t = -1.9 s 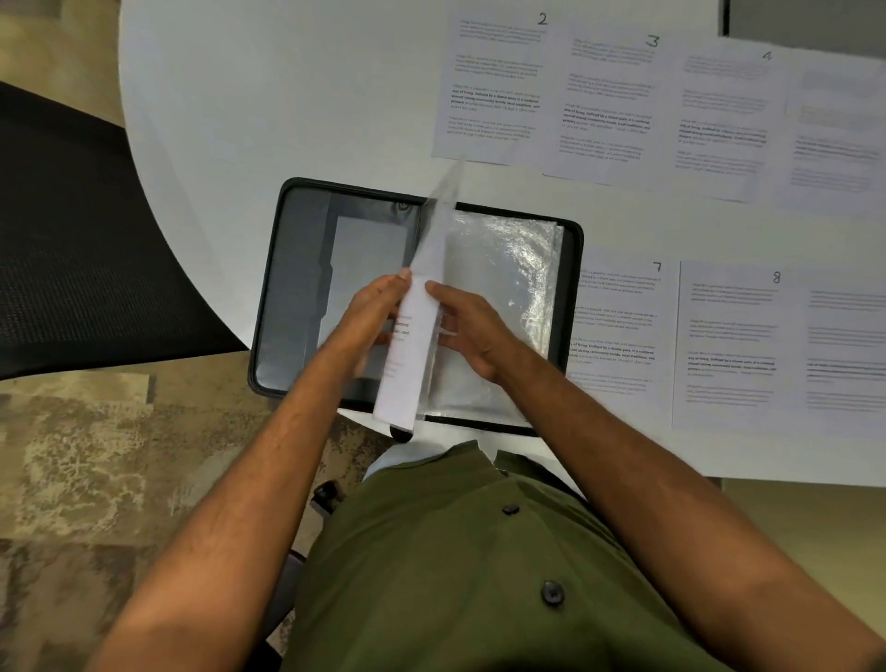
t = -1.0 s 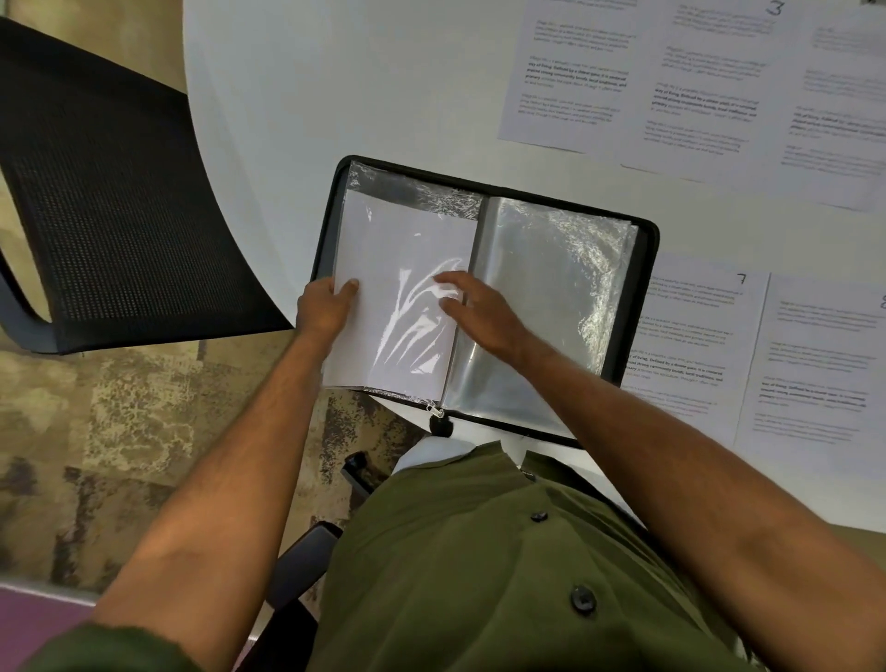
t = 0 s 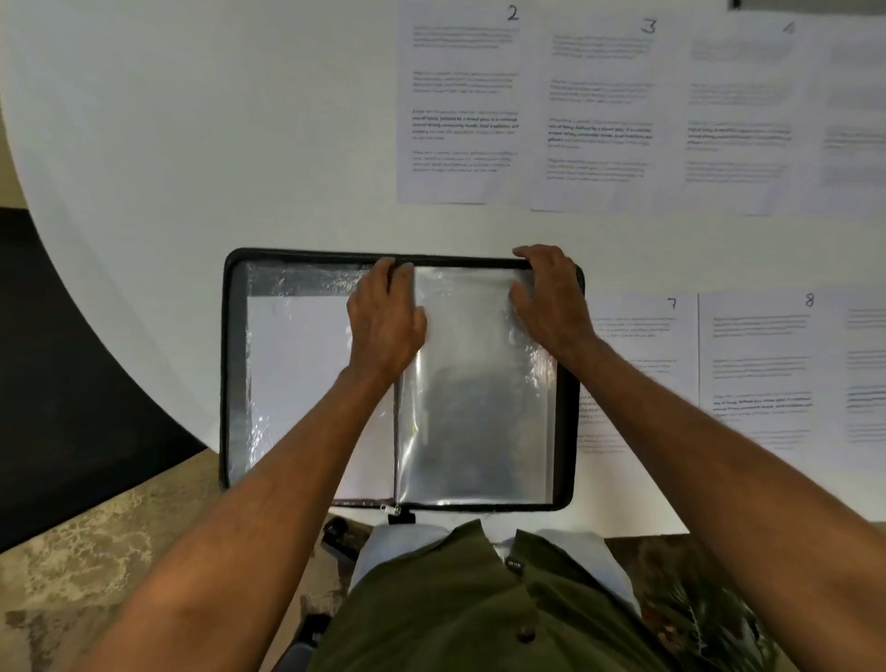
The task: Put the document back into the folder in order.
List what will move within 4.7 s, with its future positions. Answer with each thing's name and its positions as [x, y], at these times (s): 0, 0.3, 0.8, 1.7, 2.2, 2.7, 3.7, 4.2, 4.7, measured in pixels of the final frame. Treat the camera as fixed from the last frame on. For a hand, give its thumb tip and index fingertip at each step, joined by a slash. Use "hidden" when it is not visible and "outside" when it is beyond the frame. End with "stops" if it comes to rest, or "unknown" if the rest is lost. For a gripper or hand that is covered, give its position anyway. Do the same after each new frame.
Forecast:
printed sheet numbered 2: [464, 100] [464, 100] [464, 100] [436, 145] [487, 205] [527, 287] [619, 264] [660, 215] [657, 158]
left hand: [412, 317]/[405, 277] [422, 221]/[403, 179] [438, 173]/[389, 138] [410, 169]/[410, 156] [434, 253]/[437, 238] [470, 316]/[472, 302] [444, 320]/[448, 288] [443, 308]/[445, 307] [454, 307]/[457, 302]
right hand: [516, 288]/[519, 255] [517, 206]/[527, 173] [471, 166]/[533, 116] [479, 183]/[503, 153] [533, 220]/[551, 210] [559, 317]/[567, 302] [634, 312]/[649, 301] [652, 269]/[677, 260] [634, 221]/[636, 219]

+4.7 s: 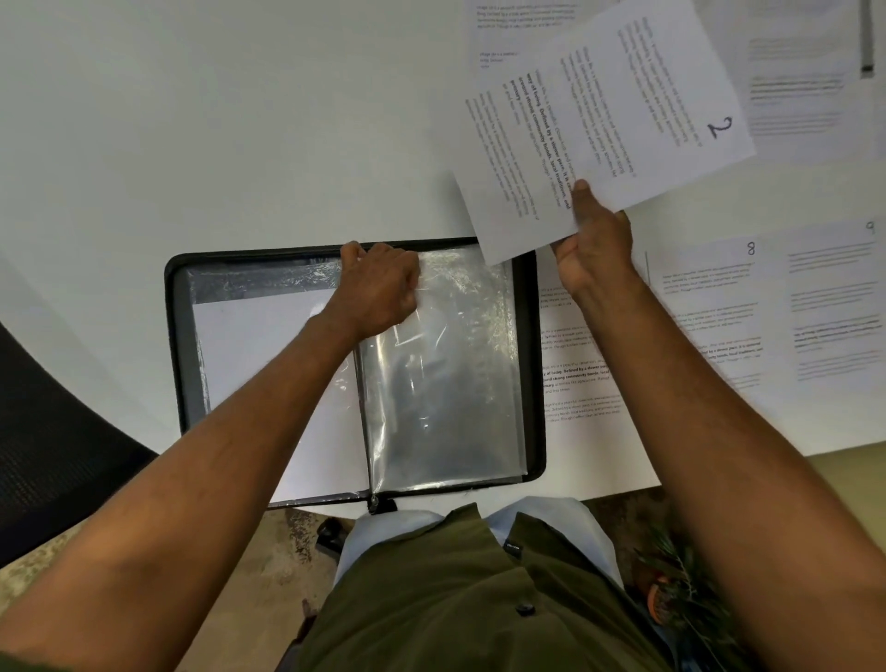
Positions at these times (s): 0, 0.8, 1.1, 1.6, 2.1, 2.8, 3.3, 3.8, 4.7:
printed sheet numbered 2: [588, 122] [500, 90] [473, 123] [457, 155] [451, 148] [446, 155] [422, 224] [428, 263] [433, 325]
left hand: [406, 292]/[408, 286] [418, 260]/[419, 267] [419, 255]/[417, 261] [414, 253]/[417, 255] [379, 255]/[372, 256] [356, 227]/[358, 224] [351, 217]/[350, 230] [360, 225]/[356, 237] [364, 242]/[361, 216]
right hand: [569, 187]/[573, 185] [492, 167]/[503, 162] [481, 189]/[491, 181] [477, 202]/[481, 184] [474, 196]/[478, 175] [472, 201]/[469, 179] [463, 248]/[456, 223] [460, 219]/[462, 207] [458, 234]/[437, 229]

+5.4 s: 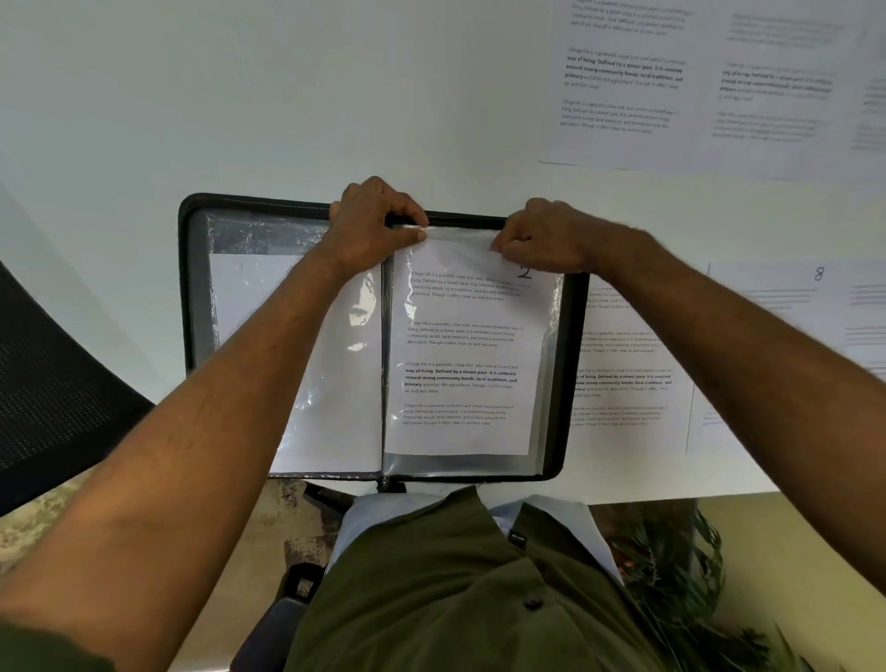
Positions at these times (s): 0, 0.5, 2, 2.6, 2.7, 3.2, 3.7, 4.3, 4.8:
printed sheet numbered 2: [468, 346] [466, 356] [452, 362] [335, 377] [335, 373] [317, 354] [287, 338] stops
clear plastic sleeve: [468, 352] [467, 351] [456, 369] [331, 380] [331, 372] [315, 346] [287, 326] stops
left hand: [432, 234]/[433, 224] [428, 240]/[428, 226] [424, 415]/[426, 403] [292, 412]/[276, 380] [289, 404]/[267, 377] [270, 389]/[249, 370] [269, 378]/[206, 344] [467, 304]/[460, 258] [580, 141]/[559, 79]
right hand: [500, 250]/[489, 251] [494, 260]/[501, 258] [463, 409]/[449, 411] [326, 453]/[315, 437] [332, 457]/[321, 440] [402, 422]/[384, 404] [510, 385]/[498, 348] [604, 299]/[611, 265] [672, 111]/[708, 69]

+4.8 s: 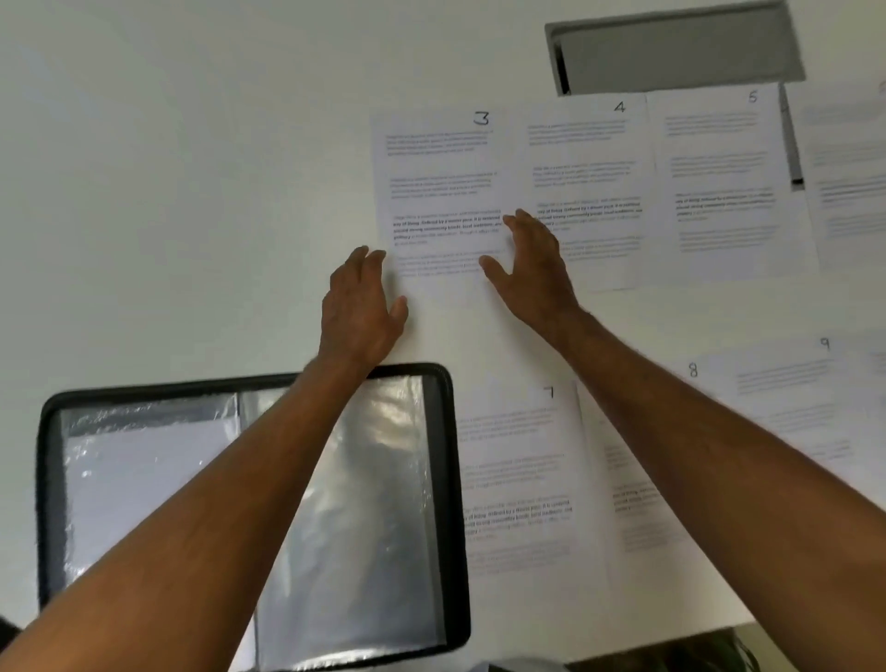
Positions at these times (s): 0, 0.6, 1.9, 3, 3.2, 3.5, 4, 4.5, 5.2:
printed sheet numbered 3: [446, 201] [444, 205] [431, 287] [443, 402] [442, 379] [429, 325] [477, 275] [392, 261] [365, 293]
printed sheet numbered 4: [584, 191] [603, 168] [567, 256] stops
left hand: [404, 295]/[375, 248] [436, 259]/[376, 210] [347, 335]/[353, 338] [282, 450]/[288, 414] [282, 450]/[287, 442] [278, 443]/[293, 439] [308, 406]/[305, 386] [302, 408]/[305, 414] [303, 395]/[305, 401]
right hand: [485, 255]/[512, 216] [469, 172]/[513, 96] [480, 312]/[482, 289] [446, 469]/[471, 445] [440, 449]/[465, 427] [429, 396]/[455, 373] [453, 333]/[471, 325] [409, 307]/[426, 296] [386, 322]/[403, 307]

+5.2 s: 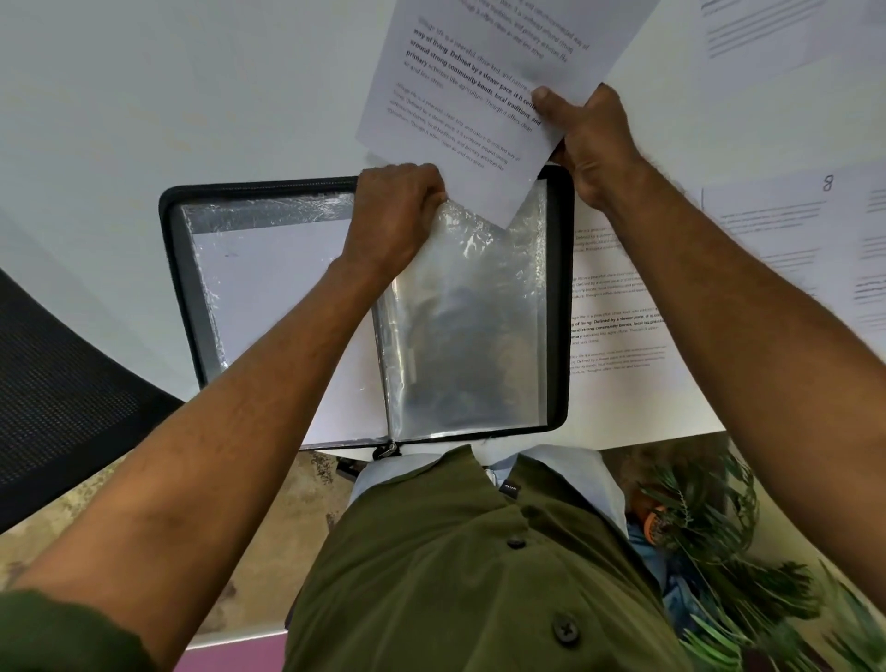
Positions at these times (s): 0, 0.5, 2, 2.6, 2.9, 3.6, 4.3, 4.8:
printed sheet numbered 3: [491, 76] [470, 93] [471, 81] [456, 81] [450, 119] [446, 152] [450, 210] [450, 248]
left hand: [438, 188]/[435, 198] [439, 189]/[437, 193] [380, 172]/[371, 179] [391, 169]/[370, 181] [379, 151]/[363, 167] [374, 151]/[357, 164] [372, 149]/[361, 168] [373, 152]/[371, 138]
right hand: [530, 102]/[539, 92] [515, 112]/[516, 92] [519, 101]/[517, 81] [509, 99]/[506, 78] [502, 140]/[494, 122] [493, 141]/[489, 125] [486, 133]/[484, 116] [488, 160]/[473, 144]

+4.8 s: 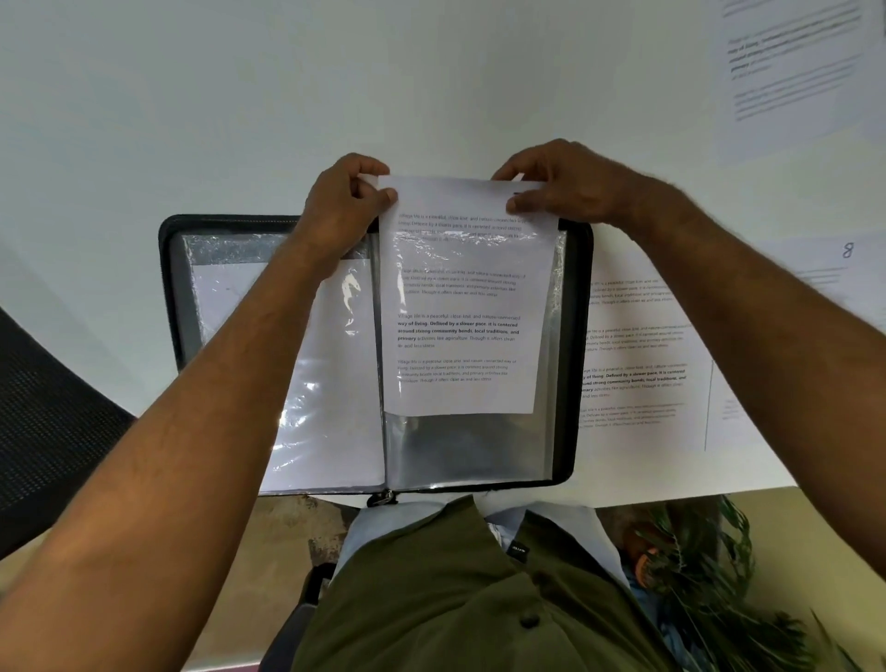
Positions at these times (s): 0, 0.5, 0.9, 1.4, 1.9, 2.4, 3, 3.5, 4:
printed sheet numbered 3: [464, 298] [467, 314] [461, 339] [463, 351] [461, 364] [461, 370] [463, 386] [459, 403] [420, 521]
clear plastic sleeve: [468, 360] [468, 360] [466, 358] [467, 360] [465, 358] [465, 359] [467, 369] [462, 372] [423, 500]
left hand: [389, 194]/[388, 179] [401, 212]/[398, 214] [403, 221]/[407, 218] [418, 241]/[410, 230] [424, 241]/[412, 233] [425, 241]/[412, 233] [417, 286]/[400, 221] [430, 425]/[410, 365] [429, 491]/[419, 448]
right hand: [509, 211]/[493, 193] [505, 206]/[483, 197] [496, 236]/[475, 235] [471, 269]/[480, 246] [473, 255]/[468, 257] [467, 254]/[476, 245] [505, 283]/[552, 222] [516, 408]/[516, 409] [433, 476]/[411, 457]

